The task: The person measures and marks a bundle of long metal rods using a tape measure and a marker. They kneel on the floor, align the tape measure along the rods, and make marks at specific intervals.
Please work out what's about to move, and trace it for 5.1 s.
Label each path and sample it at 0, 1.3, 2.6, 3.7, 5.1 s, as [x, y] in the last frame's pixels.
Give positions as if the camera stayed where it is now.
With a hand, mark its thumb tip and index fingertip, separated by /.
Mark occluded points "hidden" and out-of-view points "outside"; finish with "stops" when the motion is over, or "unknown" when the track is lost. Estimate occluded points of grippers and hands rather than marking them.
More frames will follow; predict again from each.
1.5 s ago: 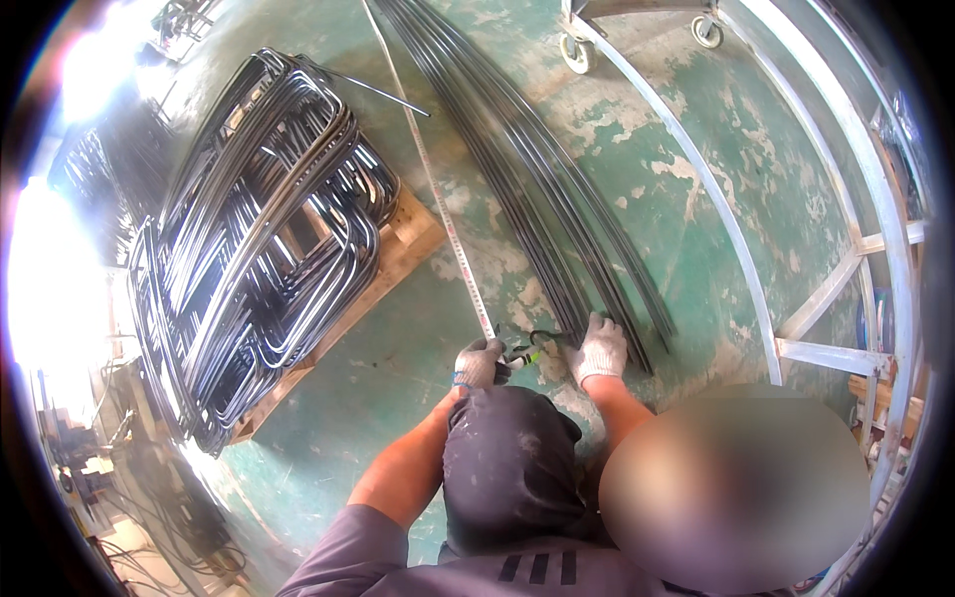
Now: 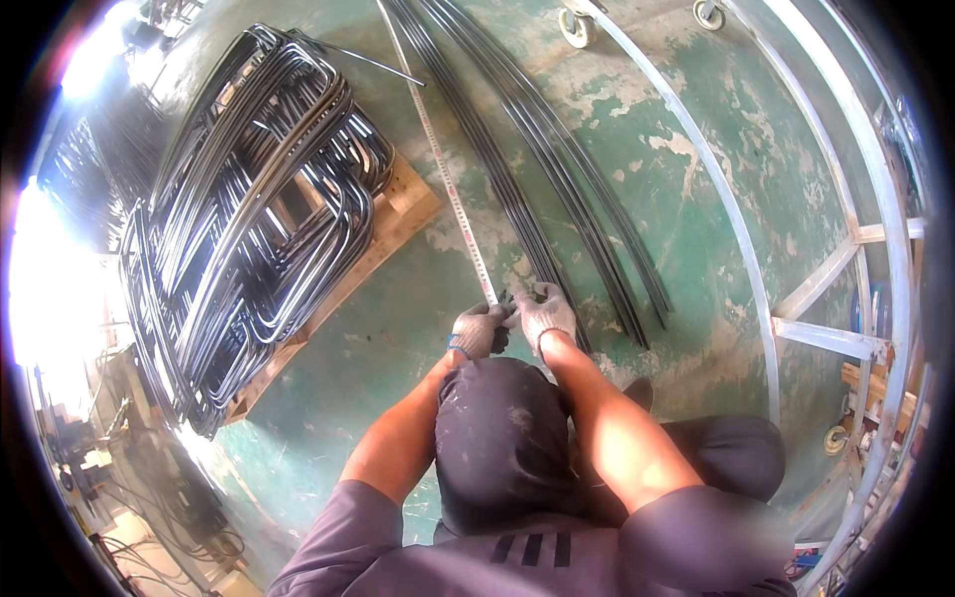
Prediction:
tape measure with white blade: [457, 209] [470, 201] [467, 174] [477, 144] [472, 139]
left hand: [502, 304]/[508, 310] [523, 306]/[521, 307] [511, 239]/[513, 241] [515, 206]/[520, 212] [517, 205]/[522, 210]
right hand: [518, 288]/[532, 295] [536, 353]/[530, 361] [549, 370]/[548, 369] [562, 366]/[562, 369] [565, 354]/[563, 357]

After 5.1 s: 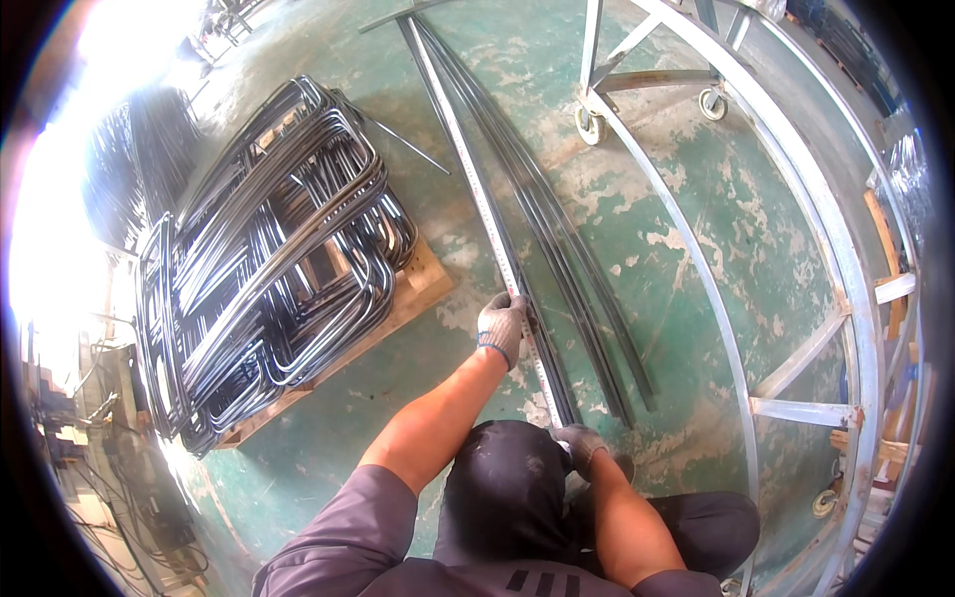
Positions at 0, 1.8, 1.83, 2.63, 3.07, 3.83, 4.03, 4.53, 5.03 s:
tape measure with white blade: [491, 228] [494, 234] [499, 237] [515, 267] [508, 240] [494, 239] stops
thin dark marker: hidden [498, 295] [500, 296] [499, 362] [509, 365] [498, 367] stops
left hand: [525, 294]/[529, 298] [510, 298]/[511, 299] [509, 302]/[509, 303] [495, 380]/[501, 375] stops
right hand: [556, 430]/[554, 433] [552, 416]/[551, 416] [552, 414]/[551, 415] [559, 390]/[560, 394] [559, 391]/[560, 395] [552, 398]/[550, 400] stops

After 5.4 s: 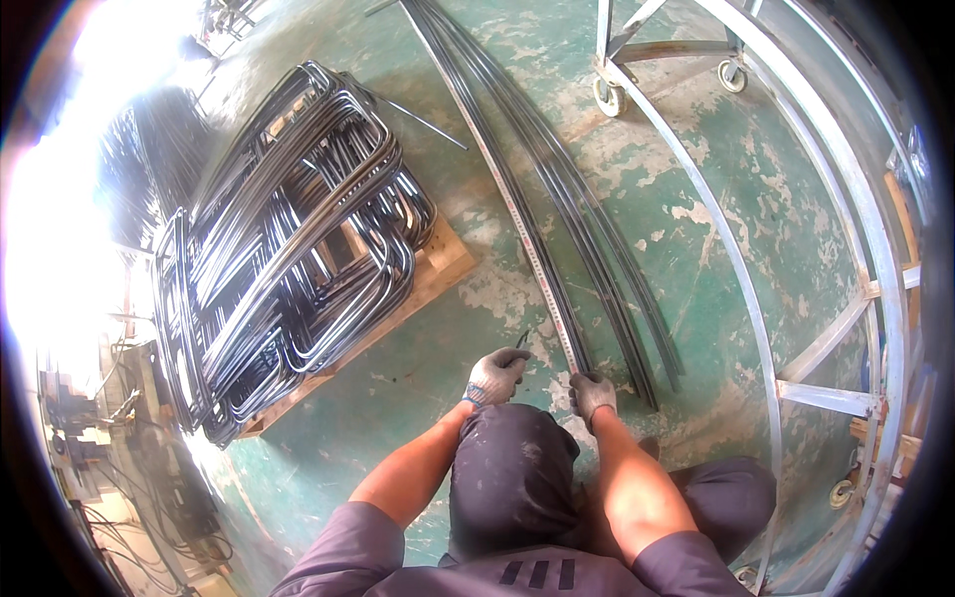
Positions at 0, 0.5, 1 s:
tape measure with white blade: [516, 219] [519, 217] [527, 250]

